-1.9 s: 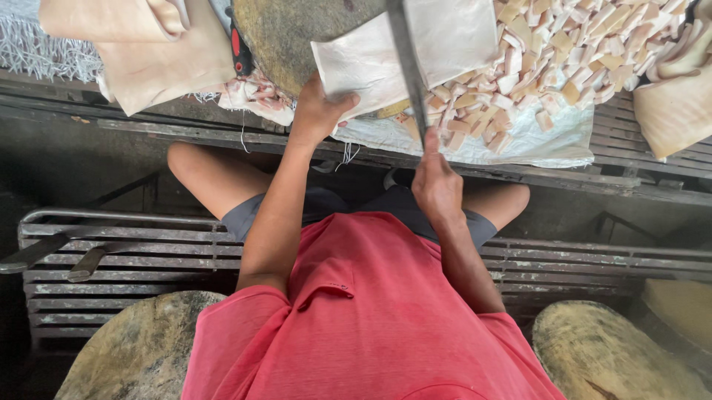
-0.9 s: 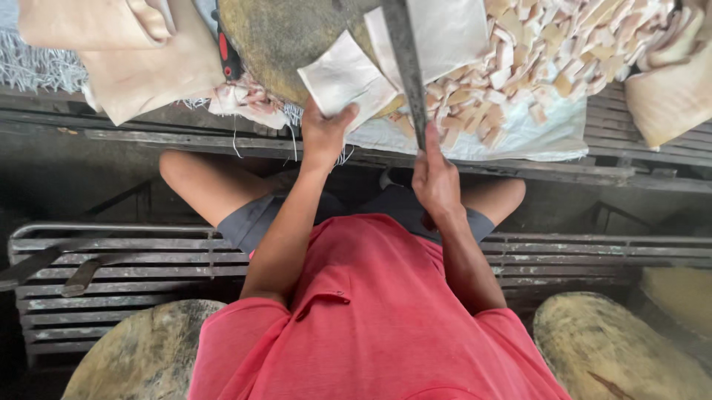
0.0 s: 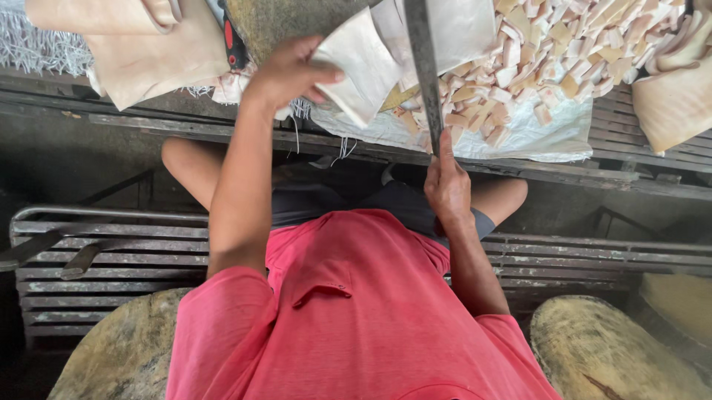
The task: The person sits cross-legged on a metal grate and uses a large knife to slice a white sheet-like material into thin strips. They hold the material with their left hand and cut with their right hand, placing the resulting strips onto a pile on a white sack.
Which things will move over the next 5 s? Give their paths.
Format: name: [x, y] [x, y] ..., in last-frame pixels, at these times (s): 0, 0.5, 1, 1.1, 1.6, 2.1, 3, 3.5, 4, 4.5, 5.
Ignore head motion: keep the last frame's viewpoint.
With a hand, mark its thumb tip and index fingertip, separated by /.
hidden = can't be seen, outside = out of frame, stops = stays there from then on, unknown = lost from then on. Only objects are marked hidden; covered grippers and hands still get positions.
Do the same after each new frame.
large machete-like knife: [427, 76] [381, 75] [403, 73] [390, 72] [375, 71] [395, 83] [458, 88] [468, 89] [467, 82] [486, 87] [461, 94]
folded white skin piece: [358, 67] [349, 61] [359, 60] [344, 67] [359, 61] [365, 61] [414, 56] [409, 54] [345, 29] hidden hidden
squarish white skin piece: [456, 31] [456, 31] [456, 31] [456, 31] [456, 31] [456, 31] [456, 31] [456, 31] [456, 31] [456, 31] [430, 10]
left hand: [338, 76]/[336, 61] [319, 56]/[308, 33] [324, 59]/[314, 34] [321, 62]/[311, 42] [338, 57]/[314, 49] [322, 77]/[305, 64] [395, 123]/[410, 33] [374, 72]/[398, 18] [351, 37]/[346, 25] outside [387, 19]/outside
right hand: [436, 161]/[452, 127] [405, 152]/[412, 117] [422, 150]/[436, 115] [420, 156]/[429, 119] [400, 158]/[407, 123] [405, 158]/[405, 124] [443, 153]/[467, 119] [449, 150]/[475, 120] [446, 152]/[475, 119] [457, 153]/[489, 121] [444, 154]/[470, 120]

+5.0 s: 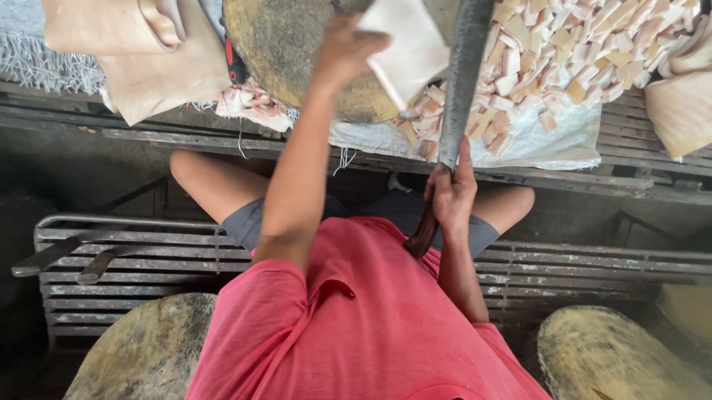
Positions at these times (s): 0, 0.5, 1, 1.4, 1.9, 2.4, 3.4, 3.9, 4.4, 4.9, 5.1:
large machete-like knife: [457, 111] [431, 98] [464, 103] [396, 87] [412, 104] [424, 86] [427, 88] [384, 85] [388, 89] [574, 119] [381, 96]
squarish white skin piece: [405, 47] [378, 51] [393, 46] [358, 66] [358, 67] [360, 83] [360, 83] [354, 86] [347, 88] [360, 80] [355, 90]
left hand: [383, 42]/[370, 24] [374, 58]/[369, 35] [365, 48]/[356, 26] [363, 94]/[348, 77] [363, 98]/[349, 78] [361, 116]/[351, 92] [333, 82]/[336, 58] [329, 89]/[321, 69] [326, 90]/[321, 72] [336, 82]/[325, 69] [330, 76]/[323, 60]
right hand: [442, 170]/[467, 137] [429, 169]/[448, 137] [446, 176]/[473, 144] [416, 176]/[425, 144] [429, 171]/[434, 145] [433, 167]/[449, 136] [433, 166]/[447, 131] [408, 169]/[413, 136] [411, 180]/[416, 145] [459, 172]/[494, 157] [411, 177]/[415, 143]

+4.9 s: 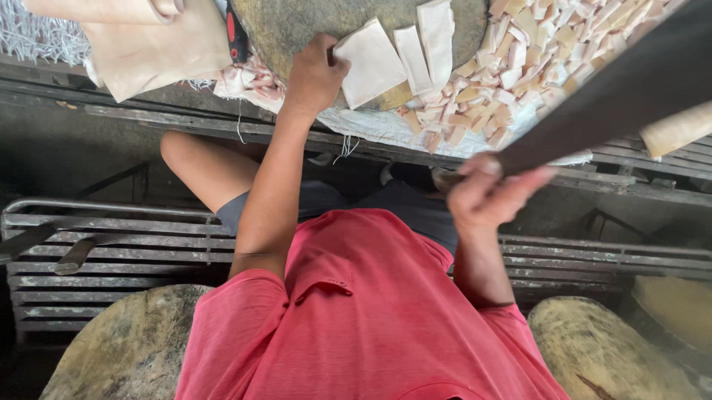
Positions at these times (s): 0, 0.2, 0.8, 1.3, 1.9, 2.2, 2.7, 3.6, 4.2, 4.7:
large machete-like knife: [601, 109] [391, 81] [387, 76] [472, 93] [419, 108] [407, 85] [471, 92] [282, 43] [253, 17] [249, 17]
squarish white skin piece: [372, 63] [366, 74] [403, 64] [408, 61] [397, 50] [356, 58] hidden hidden hidden hidden
long pale skin sheet: [102, 10] [102, 10] [102, 10] [102, 10] [102, 10] [102, 10] [102, 10] [102, 10] outside outside
left hand: [345, 64]/[333, 50] [340, 57]/[333, 40] [345, 70]/[327, 50] [397, 83]/[365, 49] [418, 60]/[386, 32] [373, 66]/[369, 54] unknown
right hand: [477, 160]/[520, 144] [418, 166]/[425, 131] [414, 167]/[418, 134] [465, 162]/[483, 134] [424, 174]/[435, 139] [426, 176]/[438, 141] [457, 173]/[478, 140] [318, 111]/[315, 63] [293, 97]/[291, 48] [285, 97]/[285, 51]

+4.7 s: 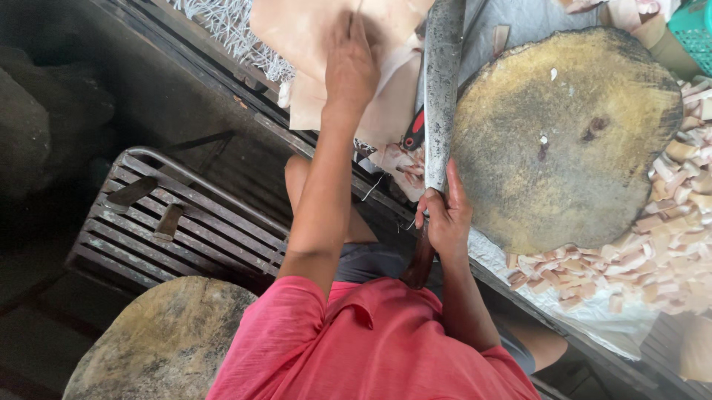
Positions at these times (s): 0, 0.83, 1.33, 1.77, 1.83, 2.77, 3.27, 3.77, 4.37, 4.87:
large machete-like knife: [438, 122] [447, 134] [495, 152] [592, 186] [597, 189] [659, 295] [610, 264] [564, 240] [532, 214] [587, 249]
long pale skin sheet: [328, 31] [345, 17] [506, 49] [529, 69] [532, 72] outside [614, 215] [598, 225] [578, 237] [621, 267]
pink skin sheet with stamped numbers: hidden hidden [334, 74] [406, 105] stops
left hand: [378, 49]/[364, 9] outside [431, 31]/outside unknown
right hand: [431, 194]/[451, 160] [438, 200]/[460, 167] [465, 227]/[497, 195] [535, 243]/[580, 219] [539, 243]/[586, 219] [608, 315]/[661, 310] [560, 301]/[600, 289] [525, 289]/[558, 274] [499, 274]/[530, 260] [544, 281]/[577, 269]

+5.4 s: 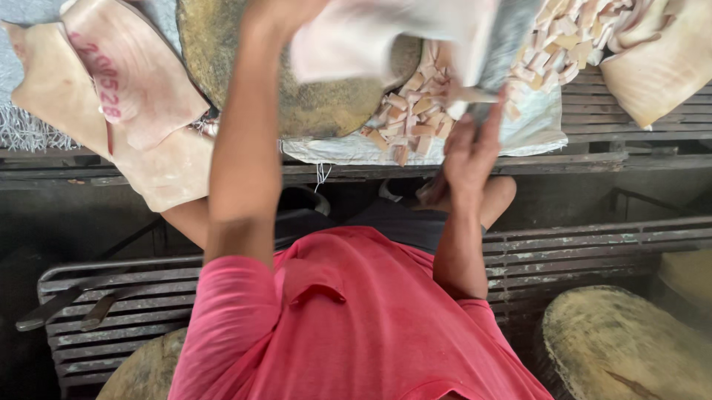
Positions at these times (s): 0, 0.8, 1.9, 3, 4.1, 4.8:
large machete-like knife: [497, 67] [383, 93] [363, 96] [374, 89] [370, 103] [465, 92]
long pale skin sheet: [400, 24] [366, 88] [383, 86] [254, 96] [290, 100] [287, 109]
left hand: [336, 28]/[322, 23] [300, 100]/[280, 81] [297, 101]/[280, 83] [258, 78]/[242, 39] [246, 109]/[225, 101] [238, 109]/[224, 103]
right hand: [467, 118]/[503, 91] [401, 158]/[410, 122] [389, 172]/[393, 137] [401, 169]/[403, 135] [394, 177]/[397, 147] [418, 192]/[440, 176]

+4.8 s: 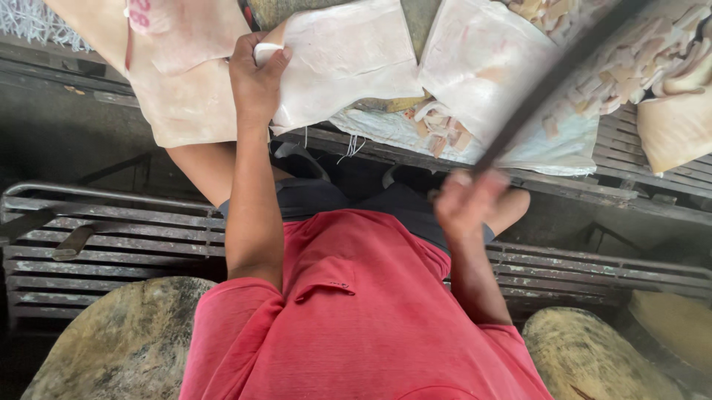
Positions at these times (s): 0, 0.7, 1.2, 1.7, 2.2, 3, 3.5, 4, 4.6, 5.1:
large machete-like knife: [551, 87] [544, 82] [436, 44] [398, 70] [397, 67] [400, 74] [438, 57] [599, 96] [424, 48] [426, 60]
long pale skin sheet: [339, 61] [328, 70] [349, 66] [347, 66] [353, 64] [333, 80] [371, 64] [375, 65] [340, 71] [363, 53]
left hand: [287, 48]/[270, 37] [280, 61]/[268, 52] [301, 54]/[292, 50] [293, 72]/[287, 68] [299, 62]/[290, 56] [290, 69]/[282, 64] [328, 50]/[318, 43] [333, 58]/[321, 48] [337, 39]/[331, 32] [353, 41]/[298, 2]
right hand: [464, 181]/[498, 170] [451, 161]/[482, 140] [436, 135]/[453, 97] [417, 160]/[426, 129] [426, 161]/[432, 128] [416, 160]/[427, 126] [433, 149]/[452, 114] [474, 159]/[514, 138] [434, 141]/[448, 104] [435, 148]/[448, 113]

